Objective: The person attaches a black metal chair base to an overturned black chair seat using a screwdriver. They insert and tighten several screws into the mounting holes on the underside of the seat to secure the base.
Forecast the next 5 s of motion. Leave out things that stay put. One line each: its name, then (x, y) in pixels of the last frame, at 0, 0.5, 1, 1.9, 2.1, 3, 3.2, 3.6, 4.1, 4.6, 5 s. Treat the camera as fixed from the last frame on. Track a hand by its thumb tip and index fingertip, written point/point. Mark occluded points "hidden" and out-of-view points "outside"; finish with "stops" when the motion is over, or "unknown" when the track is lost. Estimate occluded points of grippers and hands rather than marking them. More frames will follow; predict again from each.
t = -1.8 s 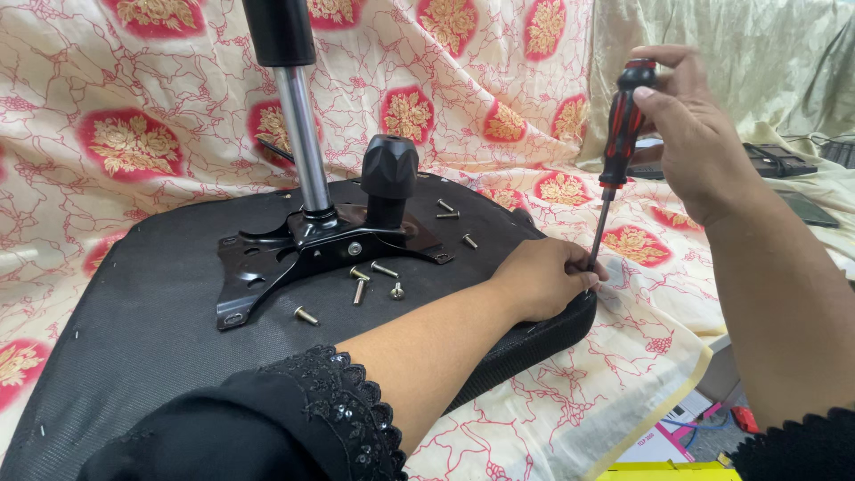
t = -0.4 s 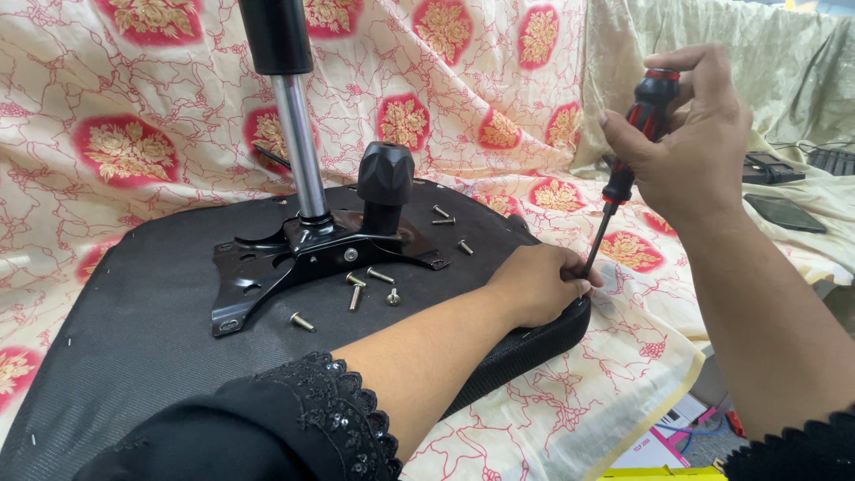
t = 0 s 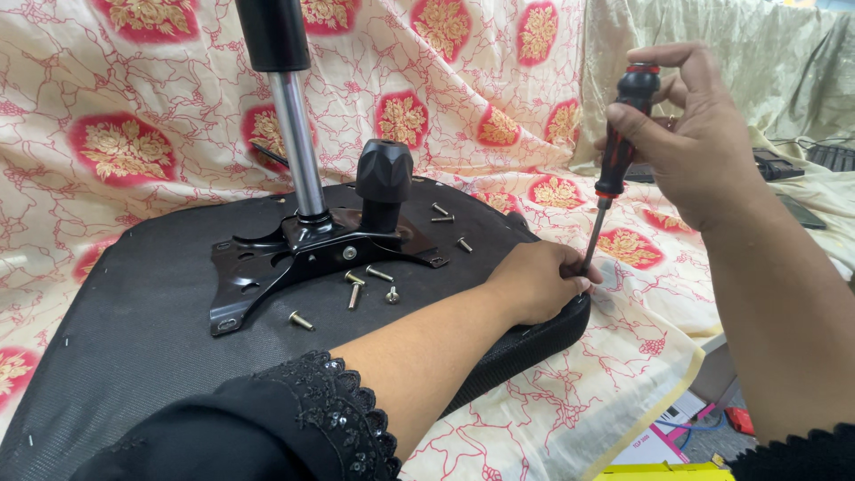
red and black screwdriver: (612, 175) (611, 175) (619, 176) (617, 177) (634, 179) (615, 176) stops
right hand: (612, 114)/(639, 57) (612, 115)/(635, 60) (614, 112)/(657, 66) (647, 99)/(651, 75) (647, 78)/(681, 69) (652, 102)/(641, 73) (621, 100)/(647, 63) (645, 106)/(637, 71) (646, 106)/(643, 69) (650, 114)/(646, 75) (612, 121)/(649, 64)

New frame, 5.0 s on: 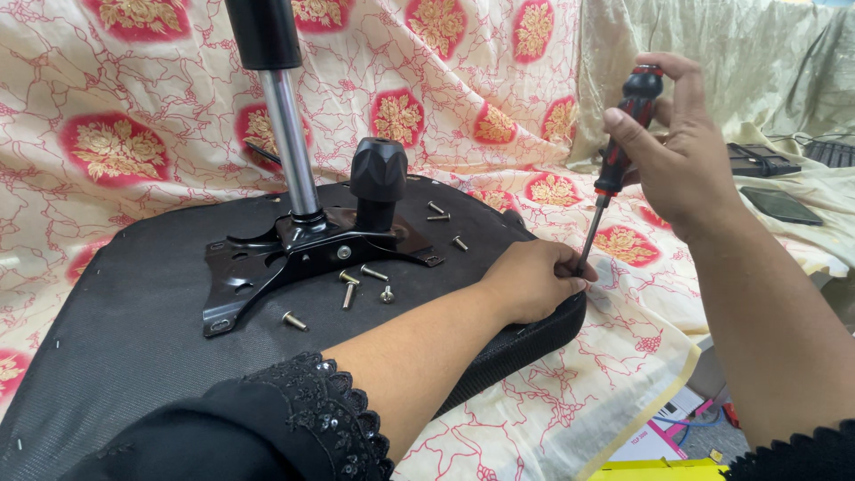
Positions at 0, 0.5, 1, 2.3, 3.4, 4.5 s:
red and black screwdriver: (612, 174) (612, 173) (631, 178) (600, 175) (602, 178) (615, 179)
right hand: (607, 117)/(645, 59) (609, 133)/(652, 68) (630, 123)/(683, 69) (617, 114)/(619, 66) (626, 124)/(629, 79) (609, 121)/(652, 64)

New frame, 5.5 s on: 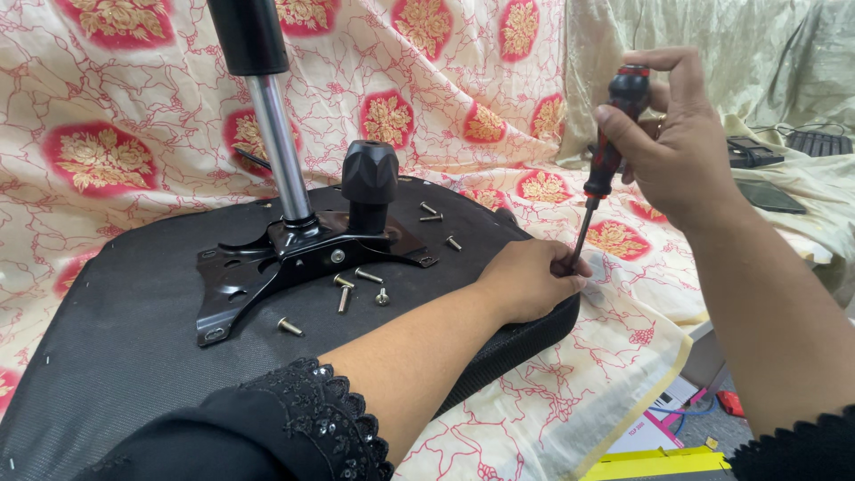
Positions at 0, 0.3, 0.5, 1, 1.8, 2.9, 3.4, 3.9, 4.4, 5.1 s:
red and black screwdriver: (601, 174) (597, 173) (600, 174) (599, 176) (612, 176) (597, 173) (593, 173) (598, 174) (581, 180) (584, 179)
left hand: (584, 283)/(580, 275) (583, 283)/(579, 275) (582, 283)/(579, 275) (581, 283)/(578, 275) (583, 283)/(579, 275) (581, 282)/(579, 272) (582, 282)/(578, 274) (590, 259)/(574, 258) (590, 246)/(575, 255) (580, 241)/(587, 252)
right hand: (601, 115)/(635, 61) (622, 106)/(629, 64) (613, 109)/(637, 66) (615, 99)/(632, 67) (612, 86)/(619, 75) (616, 103)/(607, 69) (617, 105)/(610, 65) (588, 101)/(625, 66) (563, 126)/(590, 75) (559, 140)/(595, 70)

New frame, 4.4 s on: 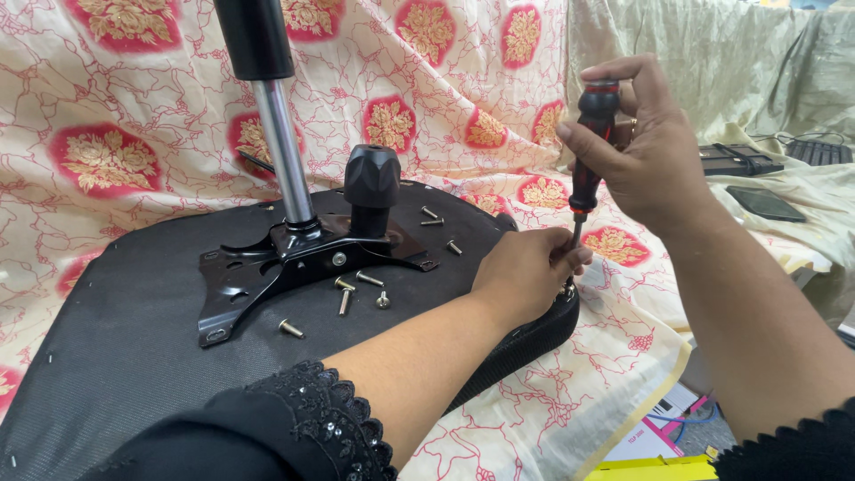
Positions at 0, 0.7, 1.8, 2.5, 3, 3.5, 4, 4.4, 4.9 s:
red and black screwdriver: (584, 186) (587, 185) (596, 184) (590, 189) (568, 184) (575, 185) (592, 187) (601, 188) (589, 189)
left hand: (592, 251)/(577, 260) (582, 246)/(589, 257) (586, 259)/(585, 258) (583, 266)/(584, 270) (578, 253)/(577, 254) (573, 257)/(587, 253) (585, 258)/(589, 261) (580, 254)/(596, 257) (577, 246)/(593, 251)
right hand: (565, 132)/(593, 81) (562, 145)/(598, 77) (609, 108)/(604, 91) (573, 143)/(572, 142) (553, 182)/(553, 147) (578, 169)/(568, 136) (575, 184)/(577, 165) (612, 189)/(588, 164) (583, 196)/(566, 176)

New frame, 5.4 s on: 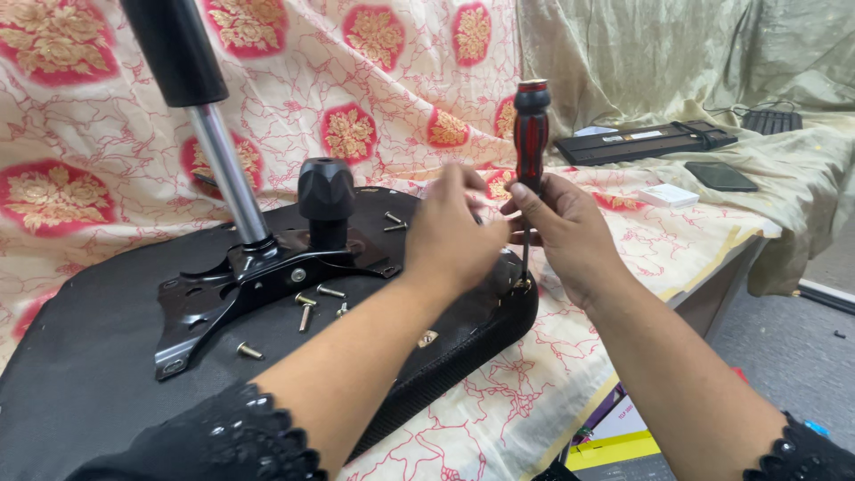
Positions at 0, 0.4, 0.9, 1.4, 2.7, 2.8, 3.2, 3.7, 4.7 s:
red and black screwdriver: (529, 184) (524, 186) (523, 180) (518, 184) (477, 197) (480, 195) (487, 192) (504, 188) (499, 191)
left hand: (505, 217)/(478, 186) (553, 109)/(544, 91) (536, 93)/(553, 71) (526, 85)/(548, 62) (453, 78)/(435, 89) (455, 76)/(449, 93) (470, 74)/(482, 111) (508, 87)/(515, 82) (492, 83)/(504, 90)
right hand: (518, 191)/(511, 192) (511, 215)/(507, 203) (503, 287)/(486, 268) (501, 290)/(485, 268) (512, 272)/(481, 273) (512, 271)/(481, 271) (513, 265)/(481, 271) (510, 268)/(481, 271) (506, 272)/(479, 276)

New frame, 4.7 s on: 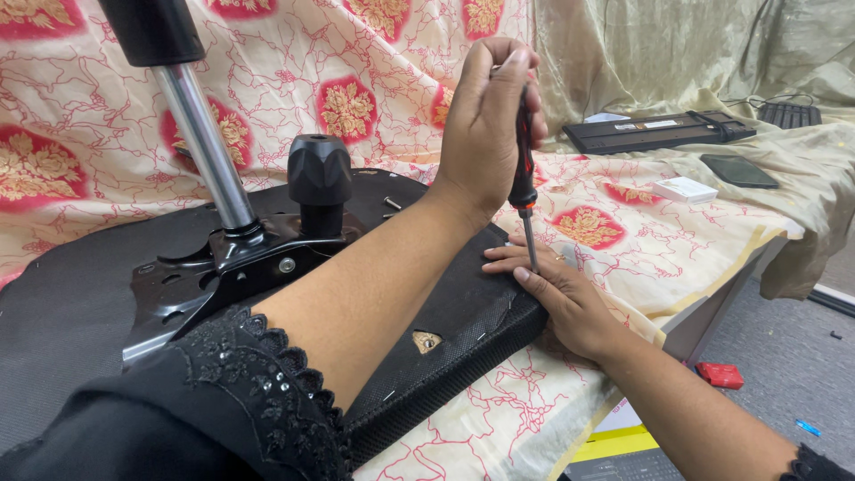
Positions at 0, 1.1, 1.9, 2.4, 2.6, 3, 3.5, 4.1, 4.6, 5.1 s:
red and black screwdriver: (521, 182) (512, 185) (513, 187) (525, 186) (514, 190) (538, 177) (541, 178) (528, 181) (548, 180) (530, 179)
left hand: (521, 52)/(534, 63) (487, 48)/(473, 79) (496, 52)/(485, 82) (482, 57)/(528, 86) (504, 60)/(481, 90) (505, 63)/(560, 72) (526, 74)/(564, 72) (529, 85)/(539, 94) (575, 105)/(554, 110) (492, 90)/(527, 118)

